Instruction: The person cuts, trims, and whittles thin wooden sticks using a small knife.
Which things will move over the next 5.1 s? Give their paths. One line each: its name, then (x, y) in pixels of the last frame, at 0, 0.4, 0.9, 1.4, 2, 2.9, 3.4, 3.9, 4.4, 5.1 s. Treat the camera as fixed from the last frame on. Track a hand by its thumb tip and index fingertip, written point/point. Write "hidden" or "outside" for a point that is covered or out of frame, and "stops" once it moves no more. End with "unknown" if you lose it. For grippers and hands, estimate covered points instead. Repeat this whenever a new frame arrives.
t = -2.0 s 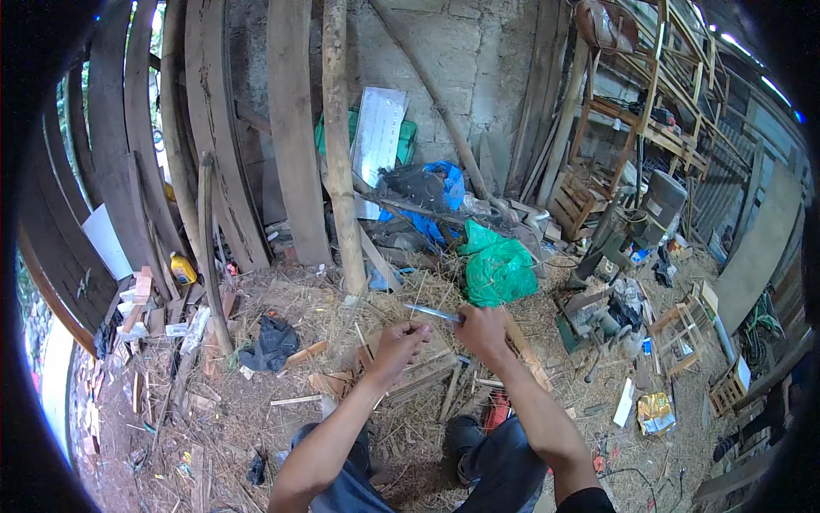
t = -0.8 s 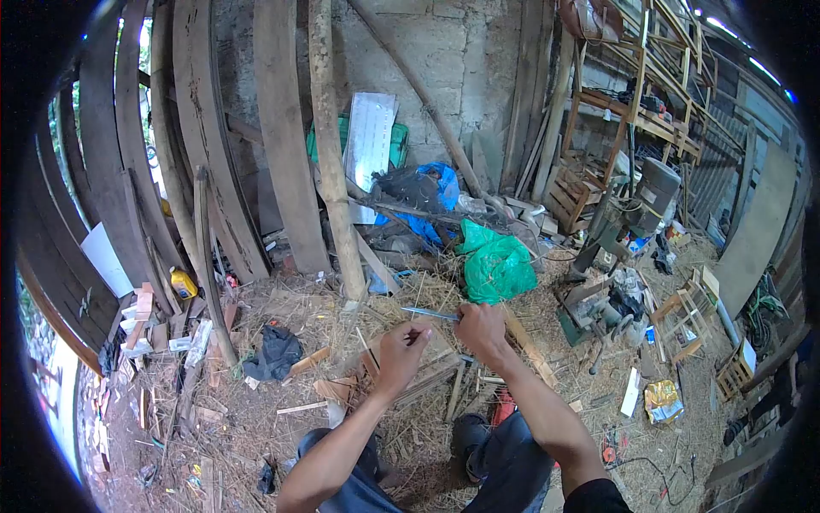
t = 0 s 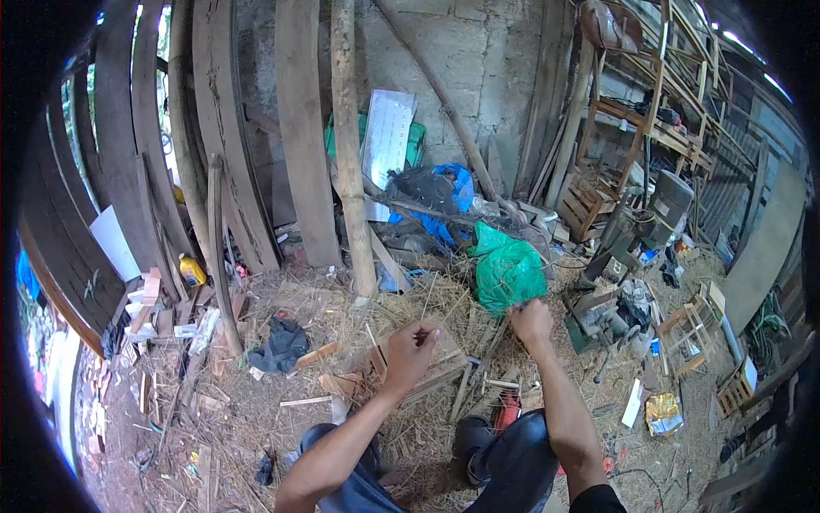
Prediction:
small knife: (511, 303) (495, 281) (466, 316) (512, 298) (503, 291) (471, 315) (475, 312) (492, 313) (494, 303) (460, 316)
thin wooden stick: (446, 317) (451, 321) (429, 362) (426, 361) (435, 363) (437, 327) (453, 331) (462, 349) (434, 348) (423, 357)
left hand: (436, 334)/(435, 333) (445, 336)/(446, 331) (448, 334)/(451, 316) (445, 344)/(450, 327) (449, 344)/(454, 326) (437, 338)/(444, 327) (453, 334)/(460, 321) (469, 334)/(476, 325) (446, 333)/(451, 323) (439, 333)/(446, 325)
right hand: (520, 303)/(525, 313) (474, 298)/(466, 302) (474, 305)/(481, 316) (520, 297)/(525, 305) (515, 297)/(517, 306) (475, 316)/(485, 321) (482, 313)/(491, 316) (507, 312)/(510, 316) (503, 310)/(505, 311) (475, 315)/(479, 317)

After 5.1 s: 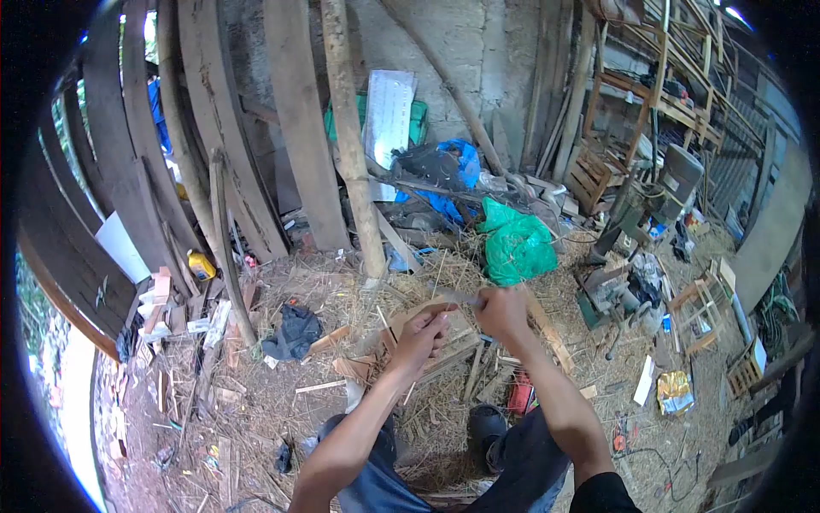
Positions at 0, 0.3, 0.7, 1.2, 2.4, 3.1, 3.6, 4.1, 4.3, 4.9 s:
small knife: (469, 298) (503, 277) (493, 281) (467, 319) (473, 306) (533, 267) (530, 280) (460, 318) (486, 290) (472, 307)
thin wooden stick: (432, 341) (432, 320) (451, 315) (462, 293) (483, 320) (483, 317) (467, 340) (468, 338) (469, 358) (467, 349)
left hand: (447, 317)/(454, 308) (433, 302)/(440, 298) (443, 336)/(450, 324) (451, 328)/(452, 308) (475, 349)/(478, 329) (466, 359)/(466, 339) (469, 348)/(467, 323) (468, 341)/(471, 326) (472, 352)/(472, 329) (471, 353)/(468, 325)
right hand: (484, 296)/(488, 298) (490, 283)/(490, 293) (465, 290)/(461, 299) (470, 317)/(470, 315) (485, 300)/(485, 298) (504, 274)/(494, 279) (499, 284)/(489, 293) (475, 308)/(472, 307) (500, 285)/(502, 289) (480, 307)/(480, 302)

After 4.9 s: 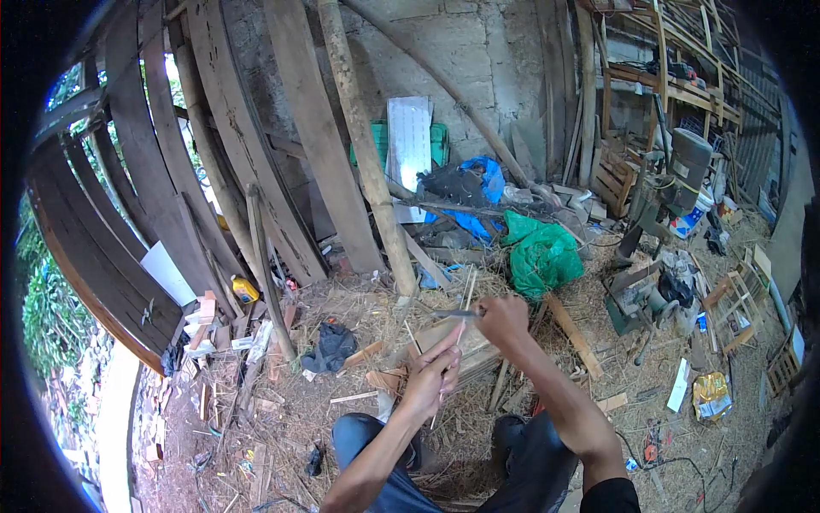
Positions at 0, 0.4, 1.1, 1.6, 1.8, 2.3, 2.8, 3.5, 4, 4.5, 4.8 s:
small knife: (469, 313) (474, 313) (513, 292) (446, 323) (479, 297) (443, 330) (465, 302) (507, 292) (458, 307) (463, 313) (432, 338)
thin wooden stick: (455, 349) (450, 355) (432, 370) (435, 349) (442, 371) (440, 349) (434, 369) (408, 371) (421, 355) stops
left hand: (456, 352)/(457, 328) (449, 357)/(453, 332) (434, 373)/(441, 352) (431, 349)/(436, 330) (443, 363)/(450, 341) (439, 350)/(444, 329) (437, 362)/(440, 339) (410, 377)/(417, 354) (417, 355)/(427, 332) (413, 364)/(423, 341) (418, 353)/(427, 332)
right hand: (476, 312)/(477, 308) (482, 311)/(484, 307) (523, 294)/(529, 301) (461, 319)/(458, 314) (488, 299)/(490, 298) (457, 323)/(460, 321) (476, 305)/(481, 307) (513, 294)/(517, 299) (468, 306)/(469, 305) (470, 312)/(475, 313) (444, 327)/(443, 327)

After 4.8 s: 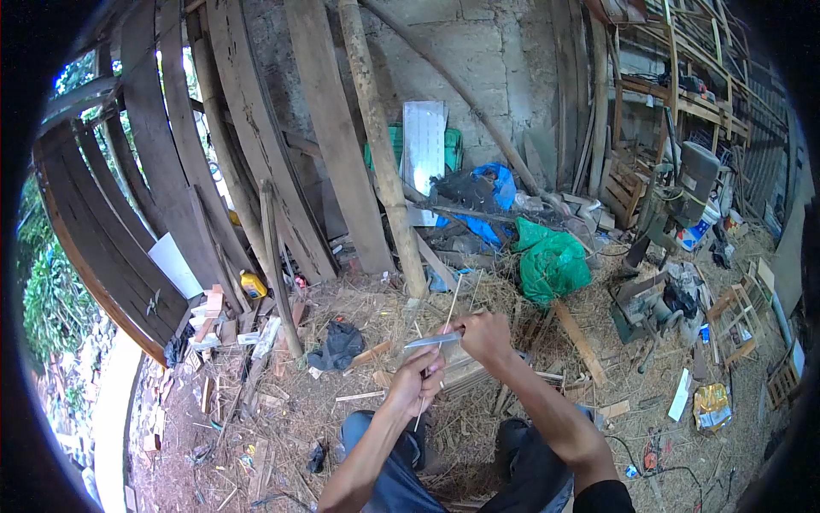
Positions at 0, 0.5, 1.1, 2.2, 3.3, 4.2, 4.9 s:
small knife: (447, 337) (487, 305) (494, 295) (452, 334) (457, 339) (463, 342) (479, 318)
thin wooden stick: (437, 355) (438, 363) (441, 382) (440, 382) (449, 377) stops
left hand: (437, 350)/(445, 330) (433, 362)/(441, 338) (450, 364)/(453, 339) (449, 357)/(453, 337) (456, 353)/(461, 340) stops
right hand: (459, 327)/(459, 327) (503, 298)/(504, 301) (465, 313)/(462, 325) (462, 328)/(459, 325) (471, 328)/(469, 326) (470, 328)/(469, 331) (490, 313)/(487, 311)

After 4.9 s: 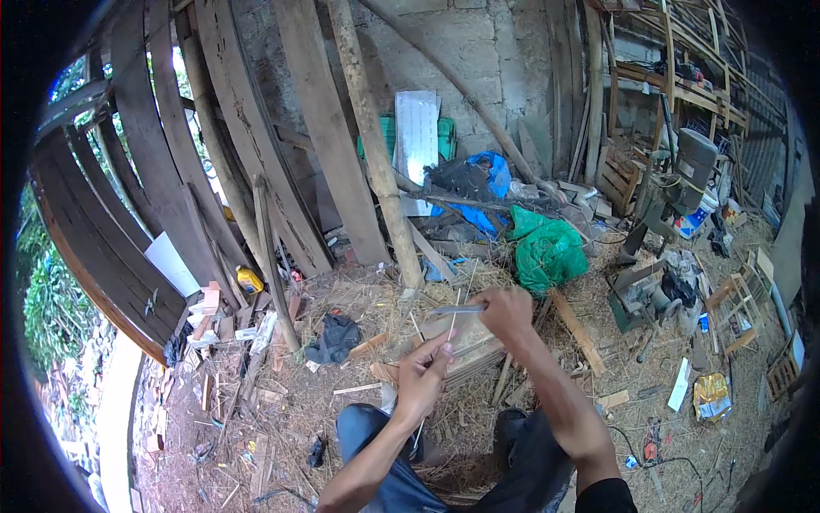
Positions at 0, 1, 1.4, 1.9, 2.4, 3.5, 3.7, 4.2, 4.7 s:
small knife: (471, 308) (473, 310) (465, 318) (504, 288) (510, 275) (457, 304) (459, 315) (477, 303) (466, 305)
thin wooden stick: (439, 369) (442, 367) (440, 367) (437, 385) (442, 349) (433, 238) (463, 267) stops
left hand: (451, 348)/(452, 333) (448, 347)/(452, 329) (447, 347)/(453, 331) (449, 360)/(456, 343) (447, 346)/(450, 332) (435, 309)/(441, 305) (453, 322)/(459, 321) (456, 320)/(461, 317) (454, 326)/(452, 323)
right hand: (483, 303)/(480, 301) (483, 304)/(480, 301) (467, 313)/(468, 312) (511, 287)/(513, 291) (476, 294)/(472, 295) (456, 305)/(473, 318) (471, 307)/(472, 308) (488, 290)/(495, 297) (479, 303)/(484, 305)

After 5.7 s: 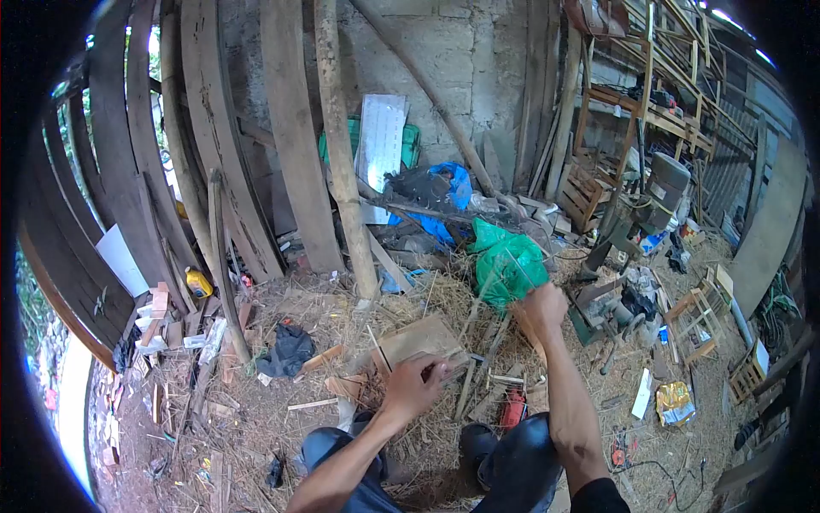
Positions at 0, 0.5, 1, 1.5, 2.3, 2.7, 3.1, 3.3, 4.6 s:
small knife: (511, 299) (445, 327) (458, 319) (455, 315) (460, 314) (468, 306) (469, 304) (477, 298) (459, 306)
thin wooden stick: (475, 309) (462, 285) (459, 290) (467, 297) (463, 296) (468, 304) (470, 299) (470, 308) (453, 297)
left hand: (443, 362)/(444, 358) (443, 344)/(449, 347) (440, 347)/(446, 350) (439, 355)/(441, 352) (442, 352)/(448, 358) (446, 352)/(452, 359) (448, 355)/(453, 363) (447, 355)/(451, 363) (435, 353)/(439, 362)
right hand: (534, 290)/(537, 296) (461, 318)/(460, 320) (472, 315)/(475, 317) (469, 315)/(473, 318) (471, 311)/(474, 315) (480, 308)/(482, 310) (481, 306)/(483, 309) (492, 300)/(493, 301) (468, 309)/(469, 311)

